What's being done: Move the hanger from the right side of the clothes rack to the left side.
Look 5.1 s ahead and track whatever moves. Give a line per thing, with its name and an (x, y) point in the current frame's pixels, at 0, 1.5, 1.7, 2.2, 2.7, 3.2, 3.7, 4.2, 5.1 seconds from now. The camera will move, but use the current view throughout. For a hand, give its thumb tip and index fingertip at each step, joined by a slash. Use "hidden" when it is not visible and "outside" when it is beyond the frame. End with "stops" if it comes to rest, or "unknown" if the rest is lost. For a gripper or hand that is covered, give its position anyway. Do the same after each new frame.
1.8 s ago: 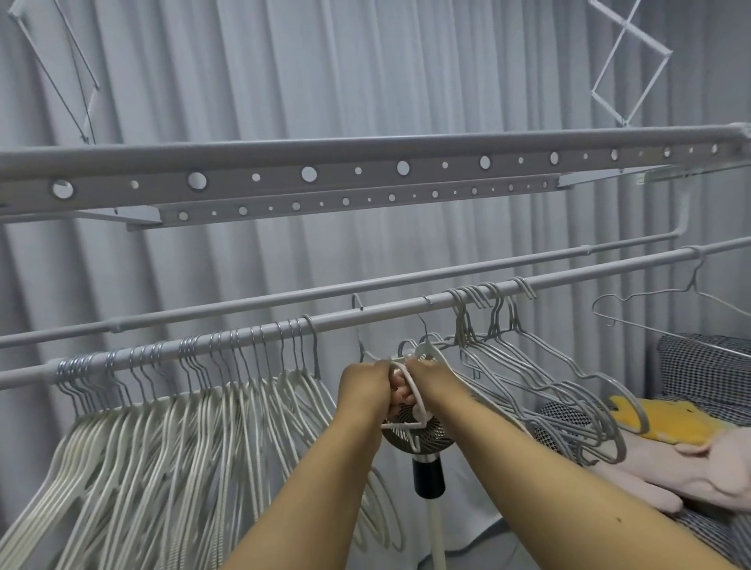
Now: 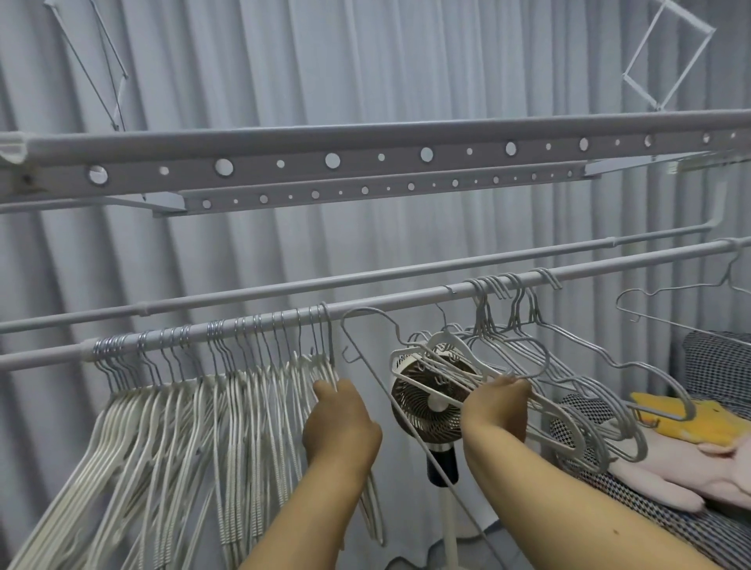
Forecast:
grey wire hanger: (452, 423) (344, 411) hidden hidden hidden hidden hidden hidden hidden
white plastic hanger: (487, 394) (473, 384) (459, 389) (425, 390) (432, 419) (455, 411) (450, 414) (392, 408) (367, 393)
left hand: (354, 417)/(347, 402) (395, 374)/(398, 360) (430, 384)/(436, 389) (423, 377)/(432, 384) (437, 374)/(440, 394) (358, 398)/(351, 416) (356, 403)/(345, 419) (351, 403)/(336, 400) (450, 362)/(453, 353)
right hand: (508, 380)/(503, 389) (450, 341)/(471, 349) (442, 329)/(454, 357) (441, 329)/(424, 372) (435, 356)/(426, 383) (530, 376)/(514, 396) (473, 344)/(459, 353) (376, 357)/(371, 339) (521, 344)/(518, 329)

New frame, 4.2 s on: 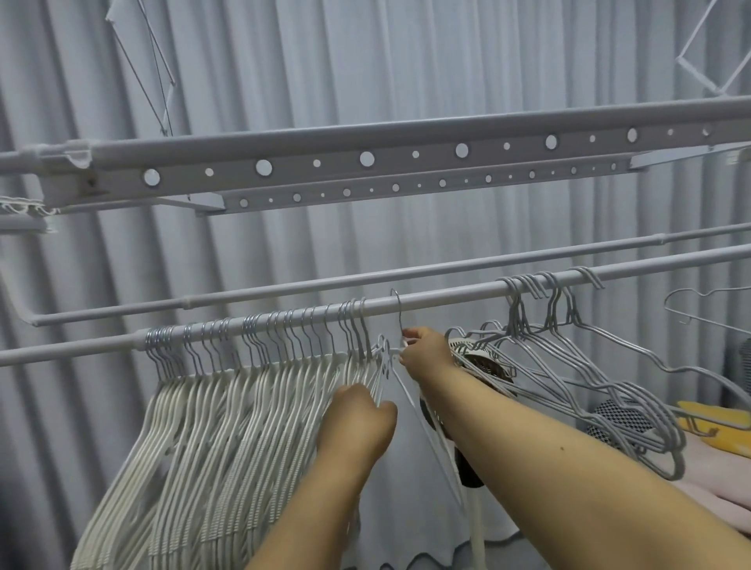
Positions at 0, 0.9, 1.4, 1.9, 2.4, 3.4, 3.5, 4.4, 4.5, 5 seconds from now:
white plastic hanger: (422, 405) (390, 392) stops
pair of grey wire hangers: (557, 388) (557, 388) (582, 393) (564, 379) (565, 372) (576, 400) stops
grey wire hanger: hidden hidden hidden (574, 392) (547, 380) (526, 397) (537, 400) (552, 391) (559, 400) (532, 398)
left hand: (382, 398)/(367, 395) (483, 361)/(486, 352) (558, 340)/(562, 355) (547, 315)/(529, 344) (518, 314)/(497, 330) (516, 342)/(522, 357) (518, 354)/(526, 357) (519, 362)/(528, 363) (532, 366)/(540, 370) (498, 343)/(505, 362)
right hand: (406, 354)/(401, 336) (559, 345)/(555, 329) (592, 368)/(568, 353) (583, 374)/(549, 346) (579, 370)/(549, 351) (532, 363)/(516, 346) (538, 356)/(522, 347) (551, 363)/(547, 368) (547, 352)/(545, 369) (536, 330)/(539, 365)

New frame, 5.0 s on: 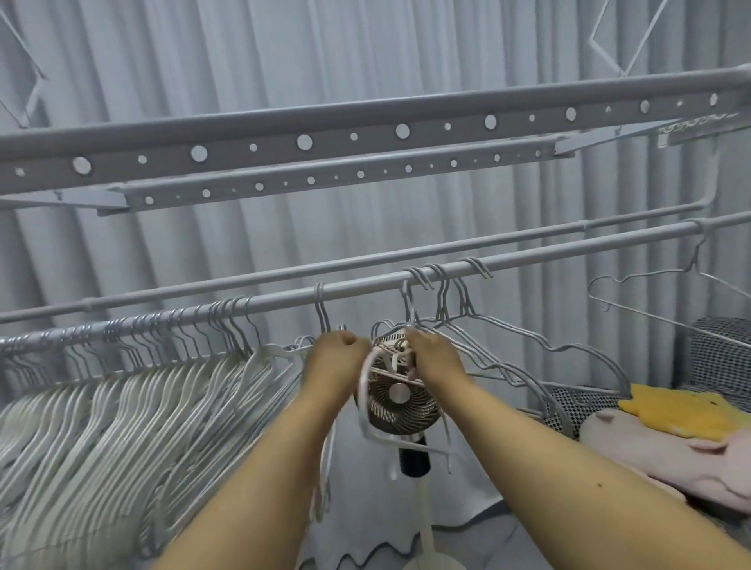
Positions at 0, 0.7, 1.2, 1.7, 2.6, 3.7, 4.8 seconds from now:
pair of grey wire hangers: (324, 405) (304, 415) (287, 414) (282, 417) (292, 412) (306, 388) (285, 409)
grey wire hanger: (393, 394) (436, 408) (396, 392) (344, 400) (311, 413) (312, 388) (290, 409)
grey wire hanger: (464, 376) (464, 376) (464, 376) (464, 376) (446, 373) (381, 376) (407, 409)
left hand: (364, 339)/(370, 358) (310, 388)/(323, 386) (302, 380)/(309, 382) (291, 380)/(299, 380) (323, 358)/(325, 340) (378, 340)/(389, 350) (305, 384)/(306, 350)
right hand: (406, 325)/(404, 360) (479, 351)/(474, 372) (423, 333)/(423, 347) (335, 334)/(336, 320) (466, 362)/(471, 344) (394, 344)/(393, 361) (463, 371)/(460, 371)

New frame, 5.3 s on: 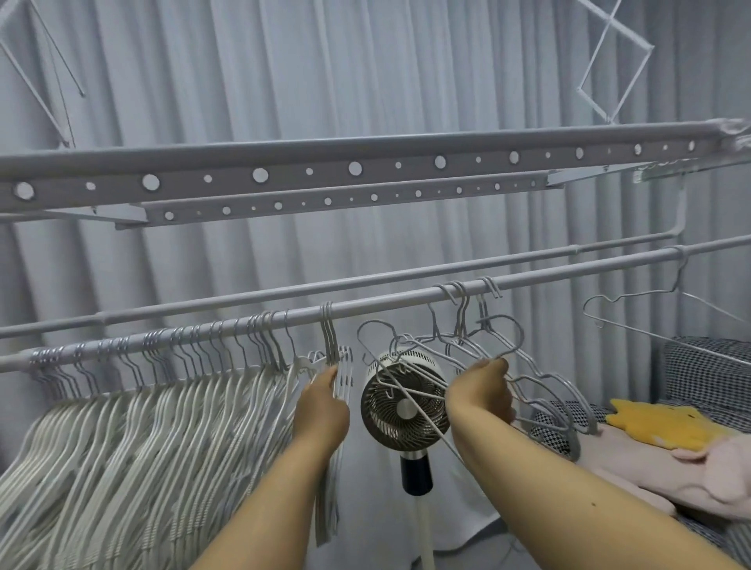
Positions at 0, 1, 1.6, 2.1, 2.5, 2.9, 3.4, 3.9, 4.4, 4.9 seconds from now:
pair of grey wire hangers: (329, 423) (337, 423) (331, 426) (331, 423) (359, 402) (359, 402) (359, 402) (364, 419) (348, 421) (349, 418)
grey wire hanger: (334, 423) (343, 423) (337, 426) (338, 423) (363, 402) (363, 402) (363, 402) (369, 418) (353, 421) (353, 418)
grey wire hanger: (452, 411) (369, 413) (353, 427) (362, 409) (362, 409) (362, 409) (362, 409) (372, 420) (354, 422) (356, 419)
grey wire hanger: (487, 382) (487, 382) (487, 382) (469, 384) (448, 394) (426, 382) (412, 386) (452, 405) (474, 419) (443, 411)
left hand: (334, 399)/(334, 361) (334, 395)/(341, 359) (332, 400)/(340, 362) (325, 403)/(334, 360) (407, 360)/(418, 376) (421, 345)/(431, 364) (416, 342)/(422, 364) (396, 360)/(386, 362) (359, 409)/(343, 372) (345, 400)/(338, 372)
right hand: (492, 361)/(488, 370) (355, 357)/(354, 343) (375, 362)/(379, 352) (468, 371)/(458, 361) (423, 361)/(426, 374) (423, 346)/(412, 368) (437, 350)/(434, 378) (473, 358)/(465, 371) (519, 372)/(518, 371) (427, 347)/(422, 346)

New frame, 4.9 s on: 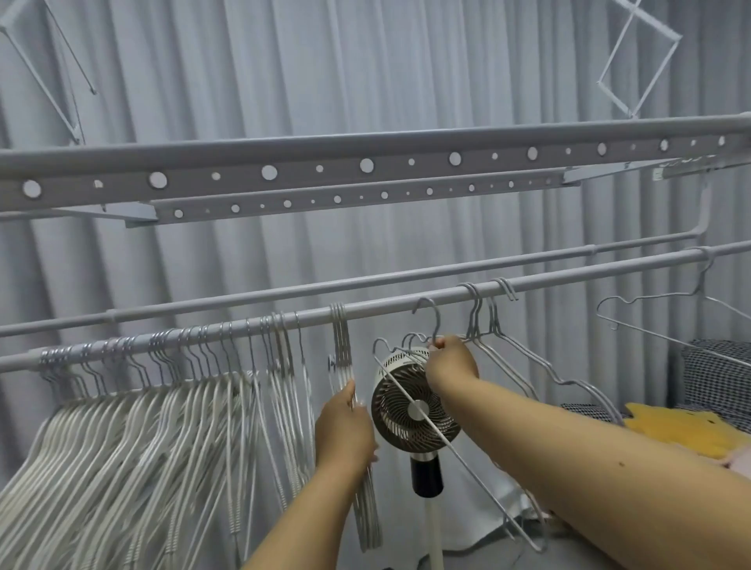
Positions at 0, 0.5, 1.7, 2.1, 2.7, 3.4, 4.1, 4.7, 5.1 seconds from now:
pair of grey wire hangers: (354, 423) (347, 427) (344, 408) stops
grey wire hanger: (452, 417) (388, 426) (374, 402) stops
pair of grey wire hangers: (505, 388) (505, 388) (505, 388) (505, 388) (505, 388) (505, 388) (489, 392) (424, 407) (422, 404)
grey wire hanger: hidden (543, 374) (536, 372) (537, 362) (539, 349) (555, 373) (543, 389) (543, 384) (494, 381)
grey wire hanger: hidden (558, 374) (543, 377) (555, 377) (591, 365) (557, 357) (595, 363) stops
left hand: (351, 404)/(344, 375) (344, 404)/(341, 374) (541, 343)/(541, 345) unknown
right hand: (436, 350)/(431, 349) (376, 357)/(375, 347) (569, 356)/(567, 362) (554, 370)/(563, 371) (609, 353)/(603, 358) (559, 339)/(556, 357) (572, 339)/(563, 355) (573, 334)/(568, 345) (484, 327)/(476, 316)

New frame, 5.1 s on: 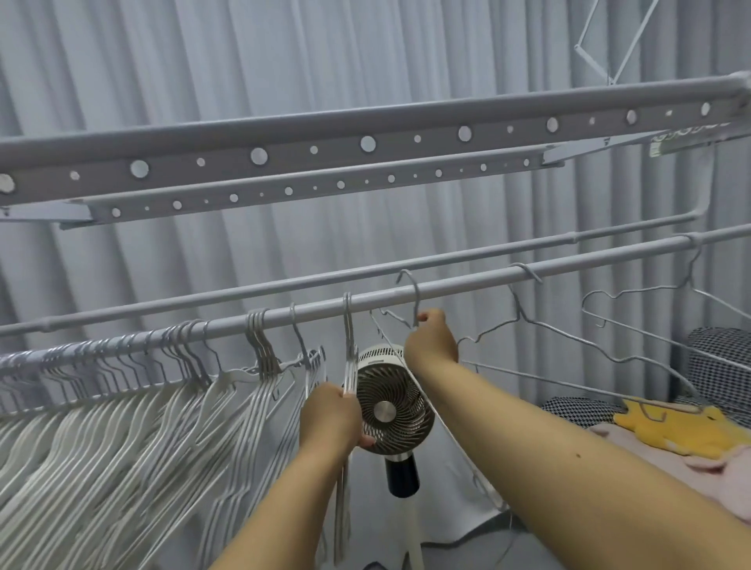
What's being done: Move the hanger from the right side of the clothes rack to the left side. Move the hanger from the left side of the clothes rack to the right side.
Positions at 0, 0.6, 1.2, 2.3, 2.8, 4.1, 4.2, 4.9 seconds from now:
pair of grey wire hangers: (347, 423) (353, 422) (351, 408) (351, 408) (352, 404) (389, 425) (385, 423) (368, 423)
grey wire hanger: (434, 394) (375, 406) (375, 406) (375, 406) (379, 400) (404, 420) (399, 420) (385, 419)
grey wire hanger: (563, 364) (563, 364) (507, 386) (506, 399) (563, 419) (430, 415) (430, 419) (423, 407)
left hand: (345, 394)/(350, 411) (354, 368)/(340, 352) (506, 376)/(488, 366) (460, 326)/(451, 315) (414, 341)/(400, 329) (408, 384)/(411, 368) (411, 388)/(412, 369) (418, 423)/(414, 386)
right hand: (426, 333)/(421, 320) (435, 327)/(445, 307) (507, 363)/(510, 377) (524, 361)/(528, 375) (573, 345)/(569, 365) (414, 365)/(411, 340) (412, 368)/(409, 346) (448, 397)/(418, 396)

